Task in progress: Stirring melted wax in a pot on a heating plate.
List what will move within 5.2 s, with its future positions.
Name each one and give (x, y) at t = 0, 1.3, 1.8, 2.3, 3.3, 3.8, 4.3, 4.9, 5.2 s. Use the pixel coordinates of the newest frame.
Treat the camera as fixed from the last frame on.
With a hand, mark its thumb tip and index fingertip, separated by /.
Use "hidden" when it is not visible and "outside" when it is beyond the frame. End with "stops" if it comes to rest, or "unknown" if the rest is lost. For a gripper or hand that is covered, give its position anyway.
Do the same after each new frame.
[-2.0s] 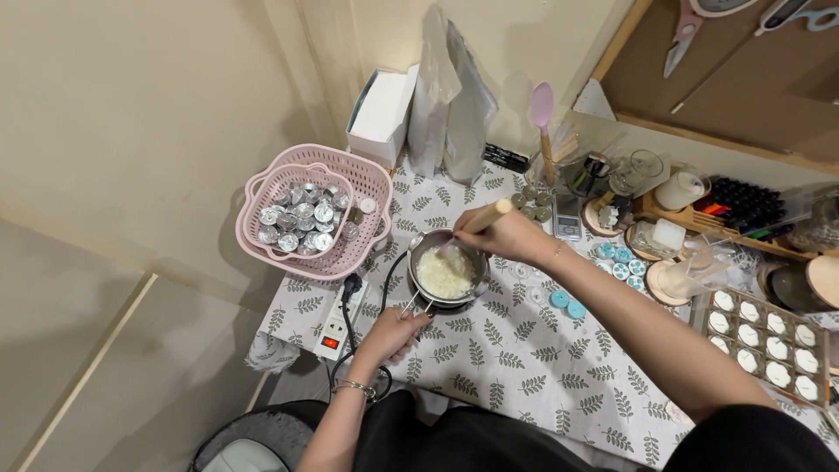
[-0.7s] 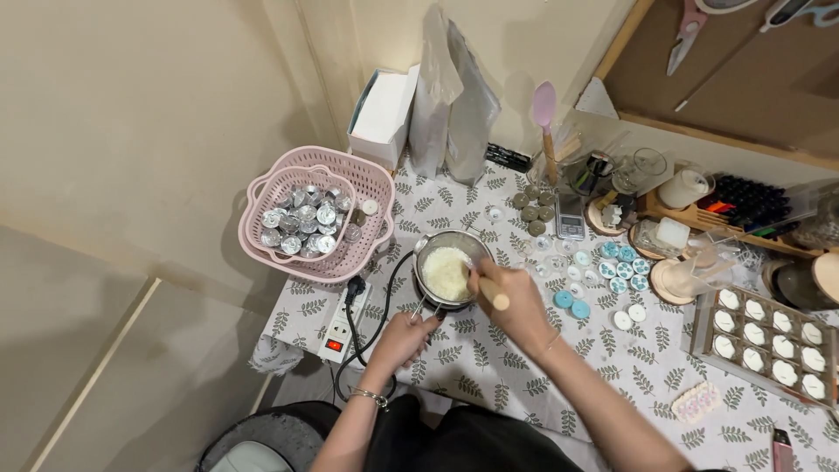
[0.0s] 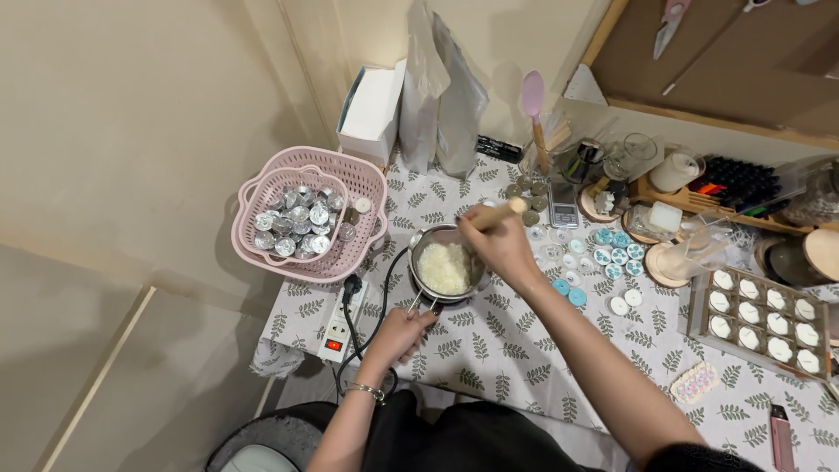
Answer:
pink silicone spatula with wooden handle: (486, 223) (493, 227) (515, 242) (516, 259) (513, 260) (506, 266) (521, 262) (490, 267) (485, 266)
right hand: (461, 222)/(464, 224) (476, 241)/(470, 238) (499, 245)/(492, 253) (498, 257)/(485, 267) (495, 259)/(483, 266) (491, 260)/(478, 270) (508, 255)/(492, 260) (477, 261)/(466, 268) (471, 261)/(460, 264)

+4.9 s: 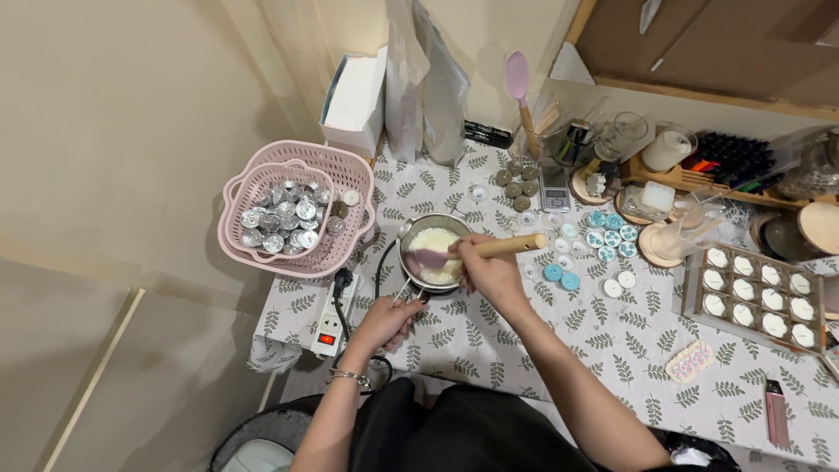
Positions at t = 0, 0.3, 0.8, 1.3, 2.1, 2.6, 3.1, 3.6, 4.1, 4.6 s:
pink silicone spatula with wooden handle: (477, 250) (472, 250) (486, 256) (490, 252) (490, 257) (512, 261) (477, 259) (478, 238) (446, 188) (486, 220)
right hand: (463, 245)/(453, 253) (457, 245)/(447, 249) (471, 251)/(461, 257) (473, 249)/(463, 253) (478, 244)/(468, 246) (496, 256)/(481, 257) (460, 262)/(450, 264) (463, 256)/(453, 257) (437, 203)/(439, 199) (468, 223)/(473, 233)

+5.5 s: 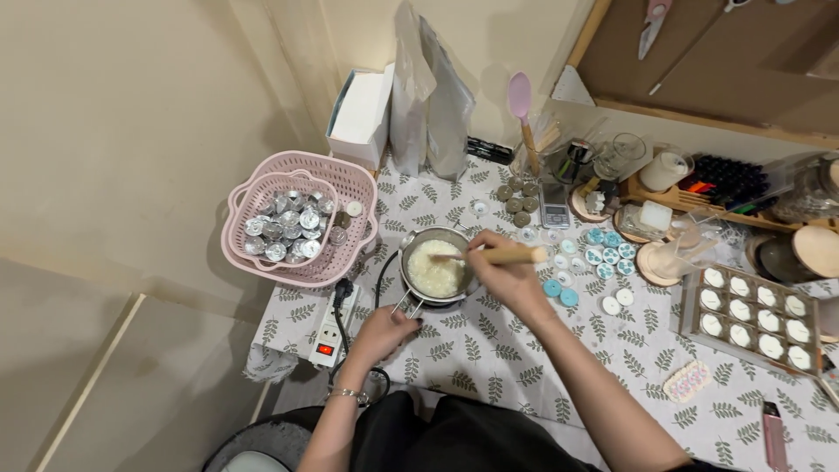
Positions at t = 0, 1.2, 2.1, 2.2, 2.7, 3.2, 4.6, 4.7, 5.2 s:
left hand: (417, 323)/(402, 331) (409, 322)/(397, 296) stops
right hand: (471, 254)/(468, 259) (474, 266)/(474, 275) (467, 262)/(464, 267) (469, 266)/(465, 273) (462, 265)/(460, 273) (468, 246)/(467, 253) (475, 251)/(472, 262) stops

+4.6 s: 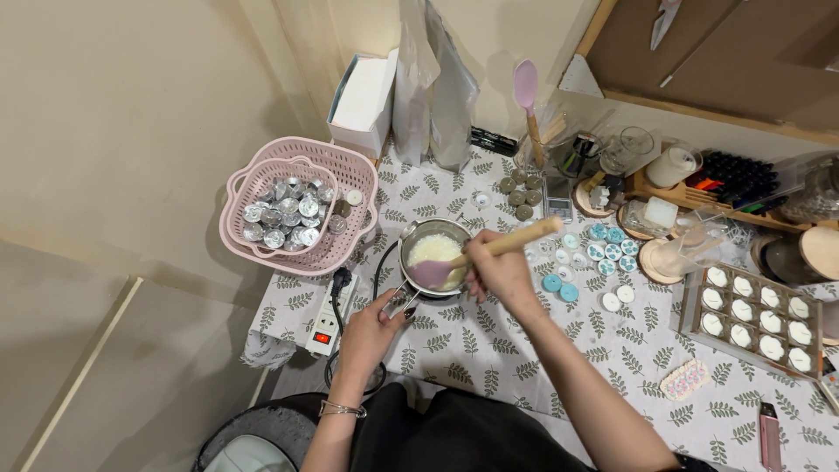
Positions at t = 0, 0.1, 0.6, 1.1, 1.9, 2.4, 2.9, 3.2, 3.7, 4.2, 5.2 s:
pink silicone spatula with wooden handle: (485, 250) (487, 250) (488, 246) (485, 248) (488, 252) (495, 256) (485, 272) (488, 263) (478, 265) (497, 245) (497, 254)
right hand: (473, 247)/(469, 257) (474, 244)/(470, 256) (470, 241)/(468, 255) (467, 249)/(467, 259) (474, 254)/(471, 263) (482, 253)/(480, 264) (471, 264)/(468, 272) (475, 251)/(471, 259) (466, 258)/(463, 263) (482, 239)/(481, 250) (478, 256)/(477, 266)

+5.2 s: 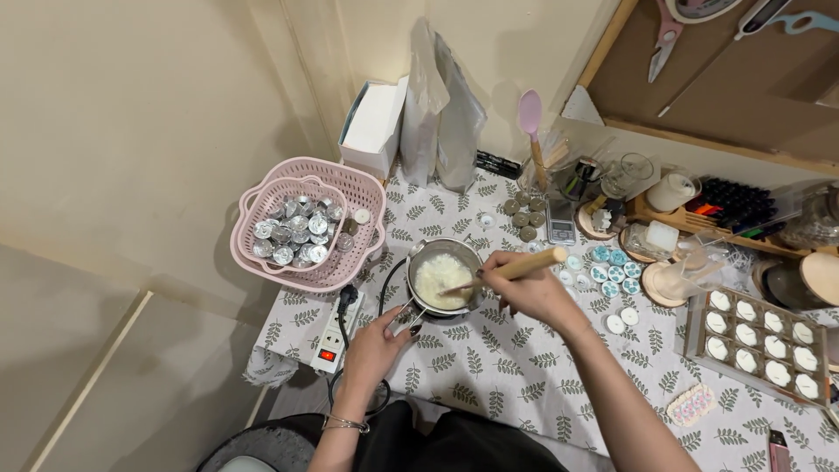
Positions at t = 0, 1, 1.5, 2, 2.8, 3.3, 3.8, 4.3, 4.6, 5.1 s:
pink silicone spatula with wooden handle: (502, 273) (469, 264) (469, 218) (512, 267) (501, 300) (484, 294) (494, 300) (504, 282) (492, 292) (502, 282)
right hand: (484, 275)/(483, 285) (452, 268)/(450, 272) (459, 232)/(461, 224) (492, 267)/(500, 276) (480, 305)/(481, 298) (465, 298)/(462, 298) (474, 298)/(470, 295) (487, 281)/(481, 281) (475, 291)/(471, 290) (482, 283)/(474, 283)

